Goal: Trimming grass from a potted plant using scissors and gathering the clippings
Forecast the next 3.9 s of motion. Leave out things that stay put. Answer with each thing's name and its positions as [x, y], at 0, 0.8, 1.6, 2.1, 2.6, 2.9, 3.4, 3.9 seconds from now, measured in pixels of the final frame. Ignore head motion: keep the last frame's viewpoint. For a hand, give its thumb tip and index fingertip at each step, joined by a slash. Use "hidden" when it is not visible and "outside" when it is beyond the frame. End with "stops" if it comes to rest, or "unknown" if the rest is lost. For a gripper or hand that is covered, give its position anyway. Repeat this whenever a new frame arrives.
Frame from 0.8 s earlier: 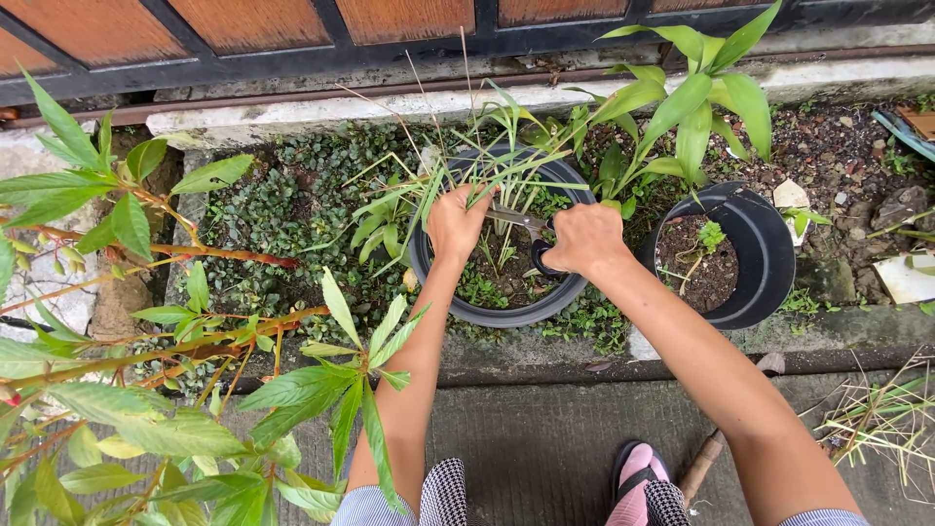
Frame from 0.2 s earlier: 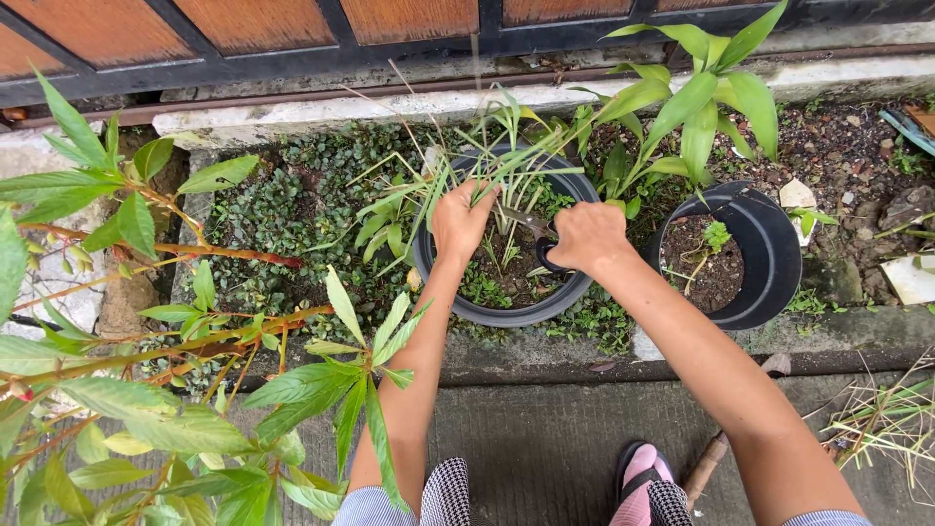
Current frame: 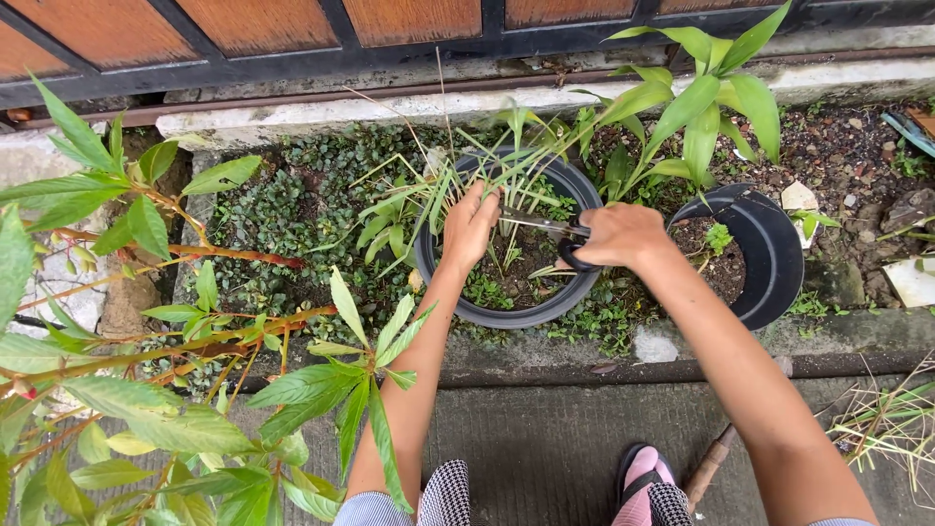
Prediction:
black-handled scissors: [558, 229] [609, 233] [590, 237] [595, 228] [602, 217] [589, 215] [567, 210] [569, 214]
bunch of long grass blades: [494, 174] [526, 162] [531, 157] [524, 153] [518, 156] [519, 156] [517, 159] [512, 153]
left hand: [491, 197]/[503, 206] [536, 185]/[533, 177] [541, 180]/[535, 203] [531, 180]/[533, 190] [523, 187]/[524, 191] [528, 188]/[531, 193] [525, 192]/[528, 194] [524, 182]/[527, 188]
right hand: [586, 256]/[587, 236] [651, 269]/[647, 247] [617, 272]/[626, 259] [634, 262]/[631, 247] [642, 250]/[635, 217] [622, 244]/[617, 216] [599, 243]/[593, 212] [607, 239]/[591, 216]

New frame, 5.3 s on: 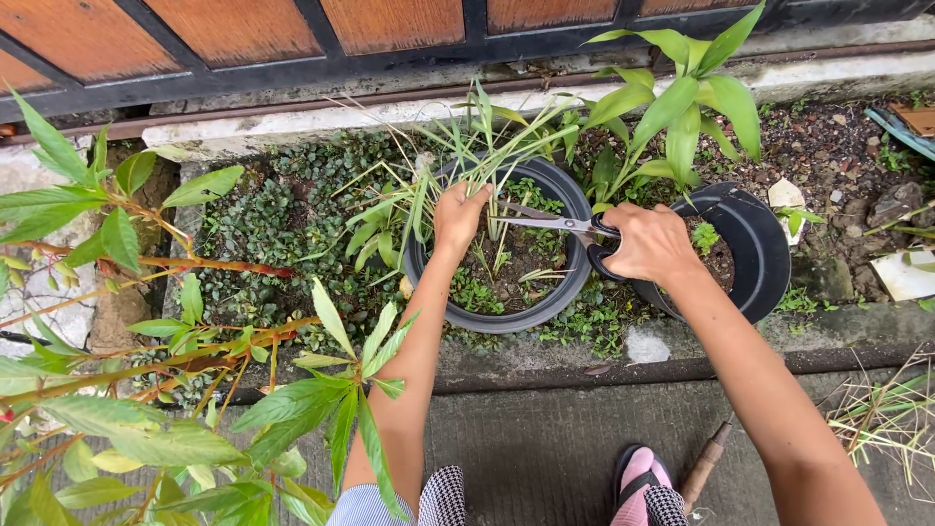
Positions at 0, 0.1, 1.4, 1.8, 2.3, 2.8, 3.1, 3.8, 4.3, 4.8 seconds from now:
black-handled scissors: [576, 226] [575, 225] [535, 215] [534, 218] [557, 222] [657, 239] [669, 276] [610, 301] [603, 302] [608, 315]
bunch of long grass blades: [479, 168] [478, 168] [468, 169] [468, 169] [468, 157] [432, 97] [481, 112] [545, 159] [562, 175] [657, 198]
left hand: [480, 187]/[480, 188] [481, 190]/[484, 194] [473, 189]/[480, 202] [475, 187]/[476, 209] [471, 187]/[480, 200] [443, 109]/[463, 125] [491, 137]/[507, 144] [564, 184]/[567, 197] [575, 202]/[576, 219] [649, 261]/[637, 258]
right hand: [615, 256]/[608, 229] [611, 257]/[606, 229] [578, 248]/[573, 216] [582, 251]/[574, 224] [599, 254]/[593, 237] [657, 272]/[685, 273] [659, 297]/[670, 314] [607, 299]/[618, 310] [594, 312]/[604, 311] [636, 228]/[619, 220]

